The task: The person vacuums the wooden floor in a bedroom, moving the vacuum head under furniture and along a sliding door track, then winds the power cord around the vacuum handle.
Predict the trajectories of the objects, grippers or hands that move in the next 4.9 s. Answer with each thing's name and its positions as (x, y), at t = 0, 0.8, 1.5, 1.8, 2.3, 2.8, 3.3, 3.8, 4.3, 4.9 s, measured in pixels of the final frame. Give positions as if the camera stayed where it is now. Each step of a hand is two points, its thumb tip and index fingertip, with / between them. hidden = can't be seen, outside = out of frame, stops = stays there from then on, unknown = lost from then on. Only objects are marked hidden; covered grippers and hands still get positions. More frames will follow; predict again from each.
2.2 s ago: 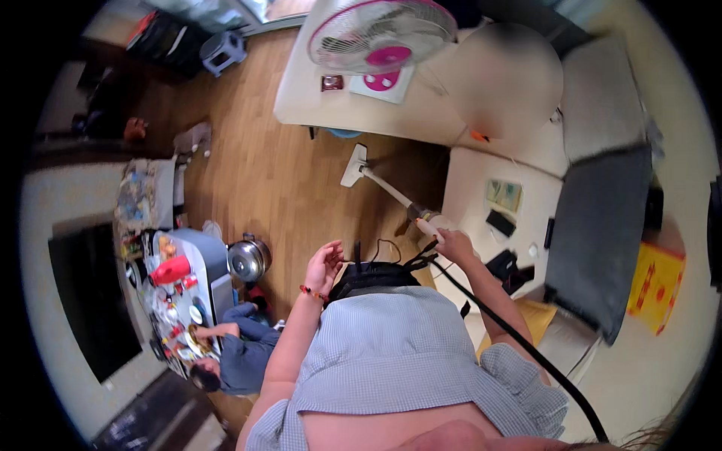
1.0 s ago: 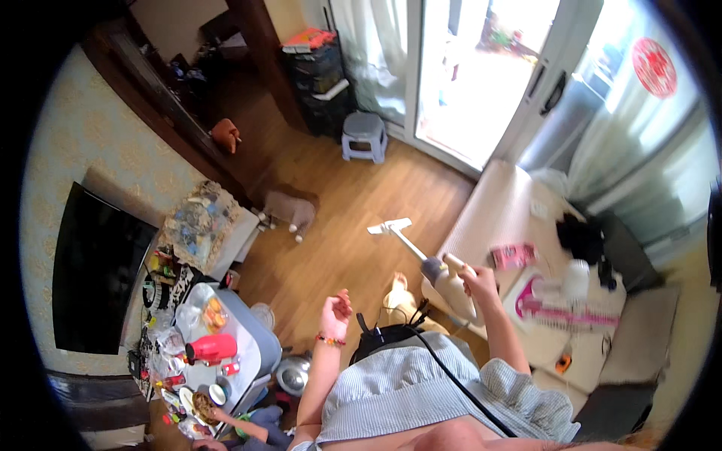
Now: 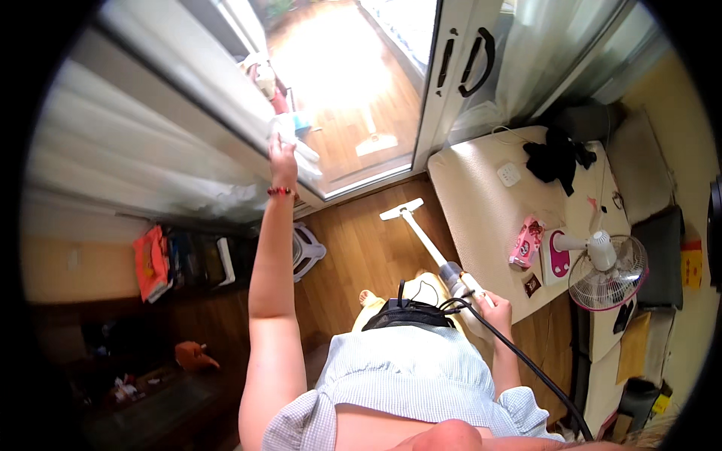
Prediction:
white stick vacuum cleaner: (449, 272) (462, 188) (454, 168) (446, 151) (429, 154) (412, 166) (405, 148) (434, 159) (403, 148) (370, 135)
white-framed sliding glass door: (352, 99) (350, 83) (292, 83) (269, 89) (238, 108) (224, 114) (220, 114) (249, 114) (267, 108) (262, 96)
left hand: (293, 140)/(277, 131) (299, 94)/(275, 108) (396, 107)/(417, 87) (372, 95)/(394, 79) (352, 106)/(369, 92) (351, 108)/(366, 92) (350, 109)/(365, 94) (344, 118)/(357, 107) (341, 124)/(346, 112) (329, 124)/(340, 110)
right hand: (481, 298)/(484, 294) (481, 216)/(485, 206) (461, 200)/(467, 187) (454, 173)/(463, 166) (435, 166)/(438, 170) (418, 182)/(418, 186) (419, 162)/(417, 164) (431, 185)/(435, 186) (421, 170)/(421, 168) (385, 141)/(388, 144)

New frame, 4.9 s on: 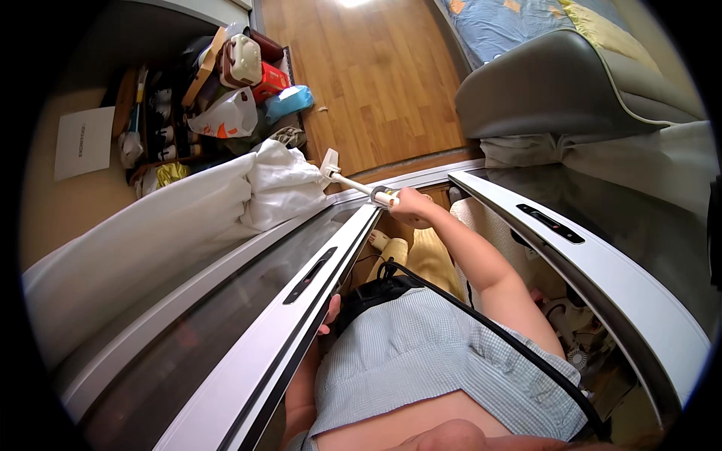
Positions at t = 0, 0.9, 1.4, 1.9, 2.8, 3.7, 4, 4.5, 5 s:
white stick vacuum cleaner: (379, 196) (361, 177) (367, 178) (359, 158) (364, 162) (388, 164) (386, 166) (436, 236) (444, 200)
white-framed sliding glass door: (231, 333) (219, 320) hidden hidden hidden (220, 314) (215, 320) (223, 314) (224, 323)
left hand: (318, 285)/(328, 286) (299, 288)/(315, 297) unknown
right hand: (397, 212)/(401, 210) (370, 201)/(376, 200) (382, 201)/(386, 199) (381, 197)/(385, 190) (381, 195)/(386, 189) (393, 200)/(399, 193) (397, 200)/(401, 195) (459, 272)/(462, 266) (458, 234)/(460, 236)

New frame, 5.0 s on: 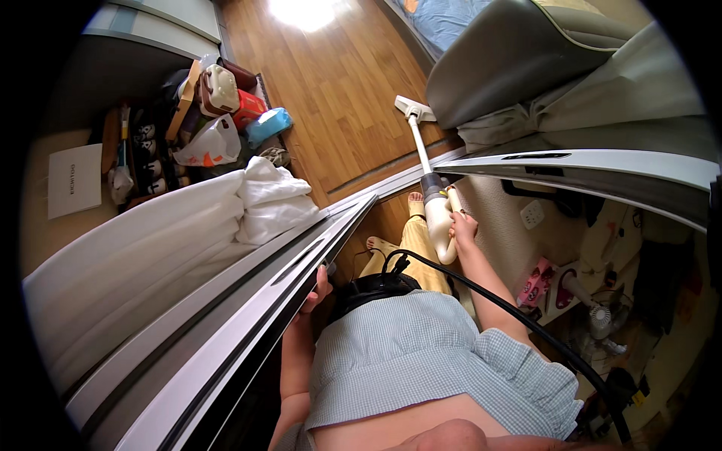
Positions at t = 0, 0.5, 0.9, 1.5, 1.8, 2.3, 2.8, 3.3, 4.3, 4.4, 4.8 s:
white stick vacuum cleaner: (431, 184) (436, 196) (427, 182) (365, 96) (344, 99) (397, 143) (408, 111) (410, 68) (402, 70) (389, 54) (371, 15)
white-framed sliding glass door: (226, 327) (222, 327) (219, 315) (223, 319) (224, 319) (226, 321) (232, 309) (212, 285) (213, 269) (213, 264) (214, 229)
left hand: (312, 264)/(317, 267) (325, 265)/(322, 260) (322, 272)/(314, 258) (324, 319)/(311, 309) (323, 322)/(309, 314) (303, 303)/(304, 291) (320, 327)/(336, 312) (306, 182)/(301, 155) (313, 144)/(310, 129) (310, 134)/(308, 120) (329, 104)/(326, 93)
right hand: (452, 214)/(455, 216) (446, 229)/(451, 228) (427, 217)/(434, 214) (363, 122)/(370, 120) (351, 115)/(358, 114) (421, 156)/(425, 163) (404, 122)/(411, 127) (413, 77)/(420, 79) (425, 75)/(430, 80) (409, 58)/(412, 62) (390, 15)/(393, 19)

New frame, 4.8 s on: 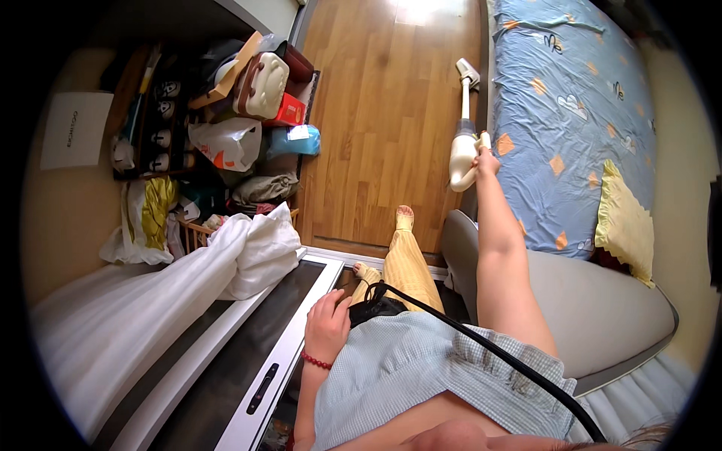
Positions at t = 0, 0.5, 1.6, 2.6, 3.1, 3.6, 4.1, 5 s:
white stick vacuum cleaner: (465, 129) (458, 148) (462, 218) (400, 120) (441, 188) (442, 211) (366, 116) (370, 181)
blue plastic package: (294, 141) (294, 141) (294, 141) (294, 141) (294, 141) (294, 141) (294, 141) (287, 153)
left hand: (347, 312)/(350, 300) (347, 302)/(350, 291) (351, 305)/(355, 298) (343, 298)/(344, 286) (365, 276)/(367, 264) (363, 276)/(363, 265) (345, 301)/(343, 294) (361, 287)/(361, 277)
right hand: (481, 147)/(479, 151) (477, 167)/(476, 172) (459, 243)/(467, 244) (413, 137)/(418, 143) (463, 216)/(465, 220) (471, 239)/(474, 240) (376, 134)/(387, 128) (395, 214)/(401, 203)

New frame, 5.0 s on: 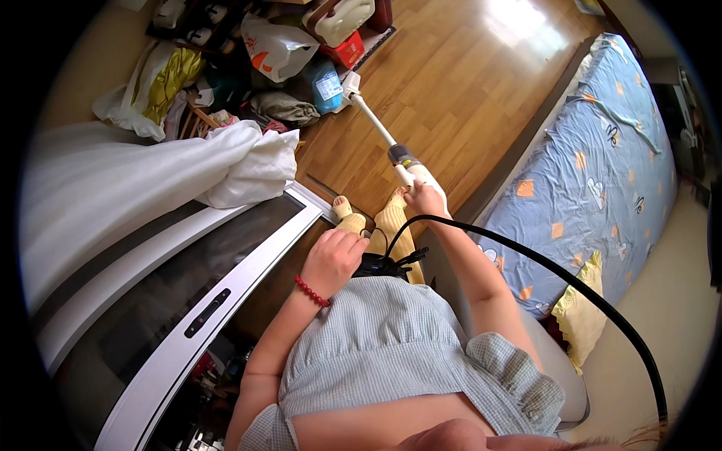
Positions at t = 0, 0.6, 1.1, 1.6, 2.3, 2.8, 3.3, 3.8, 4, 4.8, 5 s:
white stick vacuum cleaner: (398, 154) (431, 202) (429, 180) (469, 200) (485, 178) (502, 189) (524, 227) (484, 228) (469, 228) (454, 236) (454, 237)
left hand: (359, 252)/(365, 243) (367, 244)/(371, 234) (362, 239)/(370, 229) (366, 249)/(378, 238) (379, 249)/(394, 240) (396, 238)/(414, 231) (399, 236)/(416, 230) (370, 253)/(385, 246) (364, 256)/(377, 248) (341, 255)/(349, 244) (341, 259)/(351, 249)
right hand: (406, 195)/(416, 188) (448, 237)/(456, 232) (444, 224)/(454, 216) (488, 241)/(492, 230) (499, 230)/(495, 213) (520, 244)/(515, 231) (535, 296)/(542, 279) (507, 282)/(518, 269) (494, 278)/(503, 266) (473, 273)/(483, 265) (474, 273)/(484, 265)

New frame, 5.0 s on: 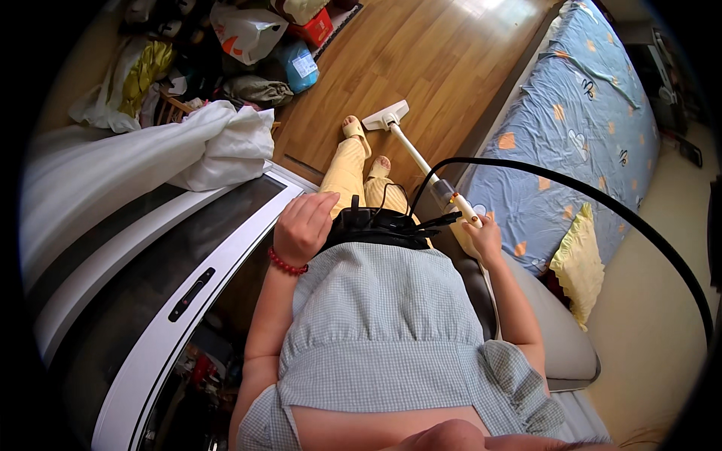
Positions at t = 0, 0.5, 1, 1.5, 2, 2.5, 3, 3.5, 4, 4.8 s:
white stick vacuum cleaner: (441, 191) (442, 190) (440, 188) (450, 184) (448, 180) (434, 187) (421, 182) (402, 100) (399, 58) (425, 11)
left hand: (325, 208)/(335, 195) (338, 198)/(350, 184) (330, 184)/(339, 169) (328, 177)/(336, 162) (337, 187)/(346, 172) (336, 203)/(343, 188) (325, 193)/(332, 179) (296, 154)/(304, 137) (279, 64)/(289, 52) outside
right hand: (466, 225)/(475, 217) (467, 226)/(474, 217) (467, 227)/(475, 217) (498, 226)/(501, 227) (486, 227)/(488, 226) (466, 229)/(471, 218) (452, 213)/(458, 205) (422, 122)/(428, 120) (404, 96)/(411, 91) (433, 33)/(443, 35)

